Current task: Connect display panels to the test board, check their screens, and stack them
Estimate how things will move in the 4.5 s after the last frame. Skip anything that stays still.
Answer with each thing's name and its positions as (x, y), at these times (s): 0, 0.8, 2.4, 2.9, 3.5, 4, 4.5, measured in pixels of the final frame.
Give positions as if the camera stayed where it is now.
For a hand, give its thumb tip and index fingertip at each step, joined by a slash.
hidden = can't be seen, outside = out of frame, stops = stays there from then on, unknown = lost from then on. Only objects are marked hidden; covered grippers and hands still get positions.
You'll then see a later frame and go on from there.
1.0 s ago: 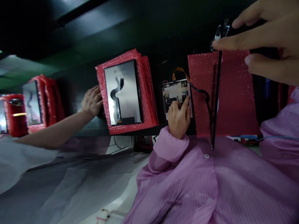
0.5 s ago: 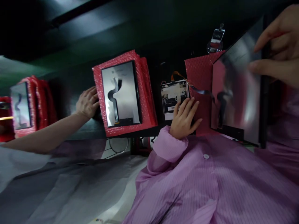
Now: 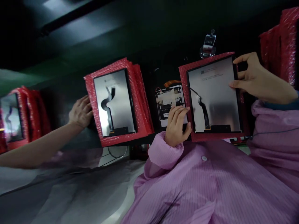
display panel with black flex cable: (214, 95) (211, 95) (213, 99) (203, 103) (116, 100) stops
red bubble wrap sleeve: (213, 98) (213, 98) (211, 100) (201, 94) (118, 104) stops
red bubble wrap sleeve: (291, 47) (291, 47) (291, 47) (291, 47) (291, 47) (291, 47) outside
left hand: (188, 122)/(191, 109) (184, 100)/(184, 103) (199, 107)/(200, 91) (173, 112)/(174, 107) (87, 106)/(80, 103) (189, 121)/(195, 116) (233, 131)/(236, 126)
right hand: (229, 81)/(232, 64) (191, 100)/(191, 103) (226, 52)/(221, 55) (252, 30)/(237, 37) (207, 53)/(209, 32) (213, 70)/(221, 41) (279, 109)/(281, 104)

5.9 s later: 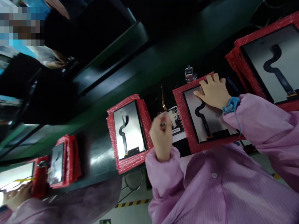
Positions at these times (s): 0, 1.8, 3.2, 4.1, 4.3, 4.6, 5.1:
red bubble wrap sleeve: (208, 114) (202, 111) stops
blue pen: (233, 85) (243, 114) outside (266, 79) (243, 83) (209, 88) (207, 104)
blue pen cap: hidden (193, 112) (194, 115) (192, 112) (186, 109) (186, 110) hidden
left hand: (169, 115)/(167, 112) (198, 109)/(193, 121) (198, 114)/(190, 123) (194, 113)/(194, 118) (191, 111)/(192, 111) (191, 112)/(192, 111) (195, 119)/(199, 120)
right hand: (196, 91)/(201, 85) (212, 113)/(214, 117) outside unknown

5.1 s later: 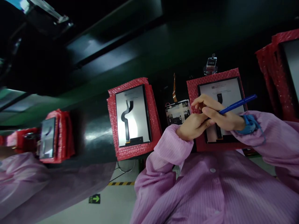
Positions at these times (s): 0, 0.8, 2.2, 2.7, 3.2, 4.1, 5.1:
blue pen: (232, 107) (256, 84) stops
orange ribbon cable: (174, 88) hidden (185, 98) (191, 107) (192, 107) (194, 107) (193, 111)
left hand: (215, 120)/(212, 121) (175, 95)/(171, 85) (185, 97)/(186, 100) (188, 106)/(189, 107) (191, 107)/(191, 109) (187, 104)/(185, 105) (195, 110)/(189, 111)
right hand: (202, 106)/(195, 107) (213, 108)/(216, 100) (201, 108)/(212, 112) (197, 113)/(205, 114) unknown

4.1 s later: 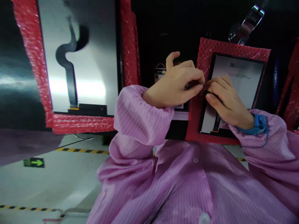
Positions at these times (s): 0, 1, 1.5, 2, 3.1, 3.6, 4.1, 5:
display panel with black flex cable: (232, 96) (232, 96) (232, 96) (232, 96) (230, 100) (249, 100) (205, 99) hidden
orange ribbon cable: (201, 86) (201, 90) (202, 89) (188, 78) (188, 78) (188, 78) hidden hidden
left hand: (191, 78)/(188, 79) (202, 90)/(194, 88) (190, 68)/(189, 77) (165, 55)/(175, 56) (200, 124)/(205, 111) (210, 127)/(210, 122) (205, 83)/(210, 64) unknown
right hand: (205, 94)/(206, 100) (204, 96)/(205, 101) (201, 97)/(203, 101) (251, 82)/(243, 68) (243, 124)/(246, 111) outside/(280, 113) (201, 142)/(210, 101) (199, 128)/(225, 98)

